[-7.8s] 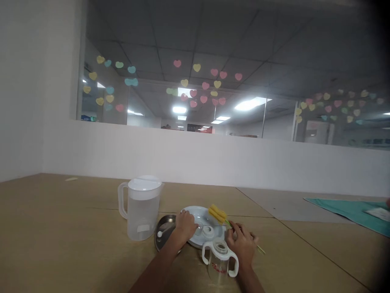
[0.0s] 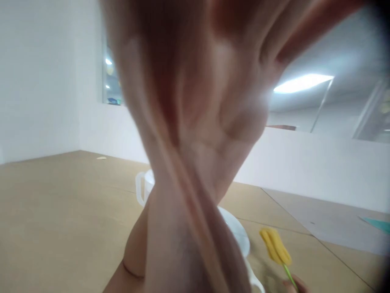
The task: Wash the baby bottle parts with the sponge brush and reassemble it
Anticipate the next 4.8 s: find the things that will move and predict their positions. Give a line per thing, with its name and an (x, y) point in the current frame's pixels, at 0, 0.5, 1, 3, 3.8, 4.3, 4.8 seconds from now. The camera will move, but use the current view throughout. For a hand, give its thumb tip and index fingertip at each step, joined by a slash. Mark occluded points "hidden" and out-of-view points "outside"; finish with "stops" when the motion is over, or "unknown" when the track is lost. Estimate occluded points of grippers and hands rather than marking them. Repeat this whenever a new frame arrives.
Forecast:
yellow sponge brush with green handle: hidden (286, 268) (290, 263) (254, 247) (261, 249) (273, 253) (272, 249)
white bottle collar ring: hidden (225, 238) (225, 238) (225, 238) (226, 243) (219, 213) (201, 227)

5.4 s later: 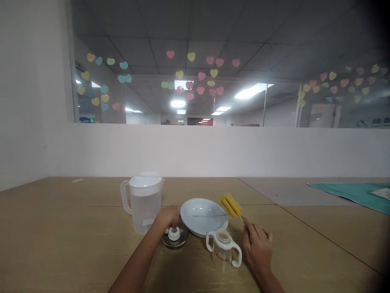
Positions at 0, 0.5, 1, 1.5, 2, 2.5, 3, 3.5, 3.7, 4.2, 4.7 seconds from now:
yellow sponge brush with green handle: (240, 216) (240, 216) (241, 216) (240, 216) (239, 217) (242, 216) (249, 215) (251, 214) (253, 216) (221, 224) (221, 226)
clear baby bottle with white handles: (222, 251) (222, 251) (222, 251) (222, 251) (222, 251) (222, 251) (226, 257) (234, 259) (218, 229) (190, 206) (195, 210)
white bottle collar ring: (174, 234) (173, 220) (180, 197) (181, 196) (173, 238) stops
left hand: (174, 230)/(176, 226) (174, 213)/(175, 212) (179, 191)/(178, 196) (179, 189)/(177, 195) (174, 235)/(177, 226) (205, 221)/(206, 213) (233, 265)/(230, 238) (243, 273)/(241, 244) (229, 234)/(226, 214) (197, 215)/(202, 201) (205, 216)/(210, 208)
right hand: (246, 228)/(241, 217) (245, 228)/(241, 217) (245, 228)/(241, 217) (245, 228)/(241, 217) (245, 228)/(241, 218) (247, 229)/(243, 218) (249, 227)/(247, 216) (252, 227)/(251, 220) (252, 231)/(251, 220) (236, 235)/(230, 227) (231, 237)/(225, 226)

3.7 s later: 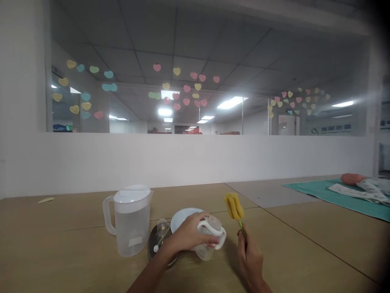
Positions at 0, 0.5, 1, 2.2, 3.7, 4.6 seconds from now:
yellow sponge brush with green handle: (239, 221) (212, 232) (209, 233) (220, 239) (216, 230) (216, 230)
clear baby bottle with white handles: (208, 238) (180, 217) (185, 220) (217, 268) (200, 264) (200, 264)
clear nipple with weighted straw: (161, 238) (161, 238) (161, 238) (161, 238) hidden (193, 211)
left hand: (219, 242)/(215, 221) (187, 226)/(192, 211) (195, 226)/(200, 217) (230, 281)/(227, 233) unknown
right hand: (240, 235)/(238, 224) (225, 242)/(220, 234) (221, 245)/(215, 234) (230, 242)/(230, 248) (218, 233)/(216, 224) (219, 229)/(218, 220)

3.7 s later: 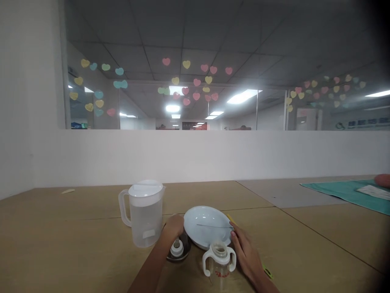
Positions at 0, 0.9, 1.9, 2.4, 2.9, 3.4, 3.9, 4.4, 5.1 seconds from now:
clear nipple with weighted straw: hidden (208, 209) (206, 219) (211, 218) (212, 221) (208, 213) (215, 216) (215, 219) (213, 219)
thin wire straw brush: (215, 226) (220, 222) (224, 218) (226, 221) (222, 218) (218, 213) (221, 216) stops
right hand: (231, 233)/(228, 223) (233, 229)/(231, 219) (247, 214)/(251, 212) (249, 218)/(252, 217) (234, 215)/(236, 214) (229, 215)/(230, 214) (225, 216)/(224, 214) (222, 216)/(221, 216) (233, 210)/(231, 229)

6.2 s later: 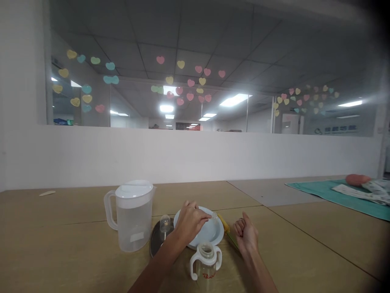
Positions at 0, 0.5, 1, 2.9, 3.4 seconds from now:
clear nipple with weighted straw: (212, 218) (201, 215) (199, 234) (209, 210) (214, 217)
left hand: (208, 218)/(213, 216) (197, 211)/(202, 210) (192, 232)/(199, 237) (210, 209)/(211, 209) (215, 215)/(216, 216)
right hand: (245, 210)/(249, 226) (240, 215)/(242, 230) (232, 219)/(230, 231) (232, 219)/(227, 229) (231, 219)/(226, 228)

